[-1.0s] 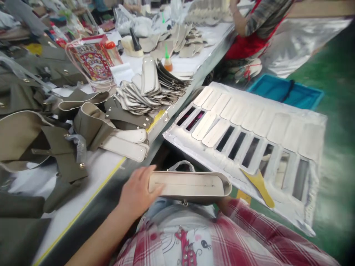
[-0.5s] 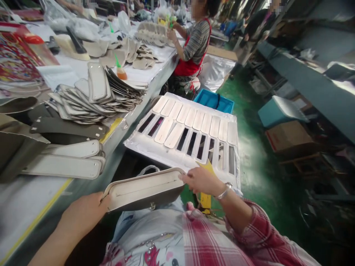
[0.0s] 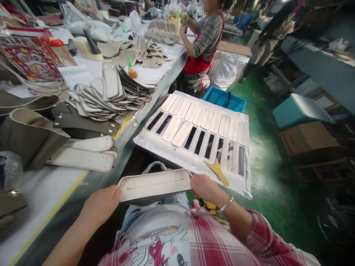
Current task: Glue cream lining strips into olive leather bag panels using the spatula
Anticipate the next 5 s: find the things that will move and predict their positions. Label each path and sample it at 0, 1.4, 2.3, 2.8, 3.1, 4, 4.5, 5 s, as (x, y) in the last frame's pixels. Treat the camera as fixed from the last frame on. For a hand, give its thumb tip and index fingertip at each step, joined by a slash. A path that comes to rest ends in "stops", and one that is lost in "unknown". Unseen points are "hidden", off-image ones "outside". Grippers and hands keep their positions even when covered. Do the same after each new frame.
olive leather bag with cream lining: (155, 186) (159, 184) (159, 185) (158, 184) (160, 183) (159, 184) (160, 181) (149, 186)
left hand: (120, 188)/(114, 199) (118, 183)/(114, 204) (122, 187)/(112, 199) (121, 185)/(114, 200) (120, 185)/(116, 196) (116, 183)/(115, 198) (122, 184)/(113, 189) (178, 198)/(183, 185)
right hand: (192, 186)/(191, 188) (193, 180)/(193, 184) (195, 181)/(192, 182) (189, 175)/(193, 185) (191, 178)/(193, 184) (196, 182)/(193, 184) (187, 172)/(191, 185) (186, 176)/(190, 189)

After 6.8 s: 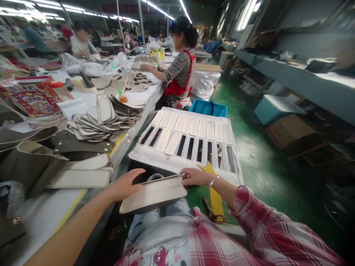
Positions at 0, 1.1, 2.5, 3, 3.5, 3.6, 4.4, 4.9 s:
left hand: (141, 185)/(146, 172) (160, 184)/(168, 178) (117, 203)/(135, 188) unknown
right hand: (181, 183)/(180, 178) (174, 177)/(172, 178) (141, 186)/(138, 188) (203, 167)/(203, 166) unknown

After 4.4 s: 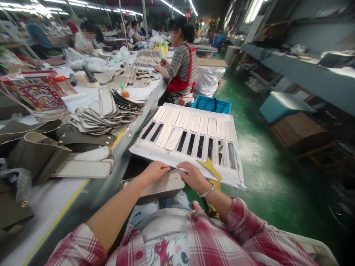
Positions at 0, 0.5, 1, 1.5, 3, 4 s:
olive leather bag with cream lining: (154, 187) (153, 187) (153, 184) (150, 185) (152, 183) (147, 183)
left hand: (170, 170)/(171, 172) (171, 174)/(173, 175) (166, 173)/(168, 174) (172, 191)/(172, 183) (159, 190)/(156, 191) (135, 192)/(133, 194)
right hand: (180, 171)/(177, 169) (176, 171)/(176, 172) (169, 173)/(172, 171) (181, 187)/(178, 179) (174, 184)/(175, 199) (155, 188)/(149, 202)

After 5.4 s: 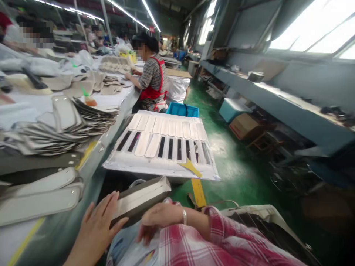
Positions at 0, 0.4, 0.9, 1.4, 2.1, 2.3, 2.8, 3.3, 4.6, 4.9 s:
olive leather bag with cream lining: (136, 199) (133, 202) (136, 200) (136, 200) (139, 194) (136, 190) (133, 193) (134, 195) (133, 195) (136, 192)
yellow plastic spatula: (191, 168) (191, 166) (188, 166) (191, 159) (172, 181) (171, 182) (172, 176) (174, 176) (176, 185) (172, 184)
left hand: (124, 216)/(119, 194) (160, 198)/(154, 180) (162, 198)/(155, 179) (163, 194)/(154, 178) (159, 182)/(165, 173) (159, 177)/(167, 174) (153, 169)/(162, 181) (157, 171)/(161, 183) (158, 176)/(164, 182) (157, 172)/(162, 178)

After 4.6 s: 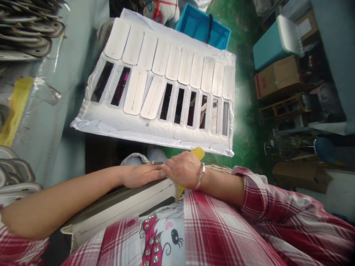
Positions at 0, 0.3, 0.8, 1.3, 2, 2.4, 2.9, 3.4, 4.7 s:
olive leather bag with cream lining: (122, 208) (127, 206) (136, 215) (138, 215) (131, 216) (137, 227) (135, 225) (127, 220) (121, 220)
yellow plastic spatula: (187, 170) (185, 168) (207, 181) (205, 182) (224, 215) (220, 220) (206, 202) (201, 200) (204, 189)
left hand: (166, 172)/(173, 175) (165, 168)/(171, 168) (180, 180)/(182, 171) (178, 179)/(180, 172) (184, 209)/(178, 166) (181, 197)/(193, 172) (179, 193)/(192, 172) (167, 200)/(188, 177) (183, 201)/(176, 166)
right hand: (162, 167)/(169, 169) (164, 160)/(172, 162) (205, 168)/(203, 183) (205, 171)/(202, 184) (220, 206)/(213, 200) (221, 224)/(206, 207) (197, 205)/(194, 194) (188, 199)/(185, 194) (197, 181)/(194, 182)

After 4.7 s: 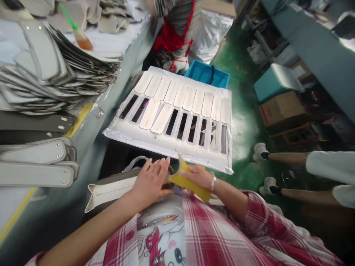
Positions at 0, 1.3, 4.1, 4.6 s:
yellow plastic spatula: (189, 181) (180, 163) (92, 172) (89, 170)
left hand: (172, 190)/(169, 160) (169, 193)/(162, 168) (73, 191)/(90, 185) unknown
right hand: (183, 172)/(182, 177) (170, 158)/(169, 156) (63, 183)/(88, 169) (57, 193)/(85, 178)

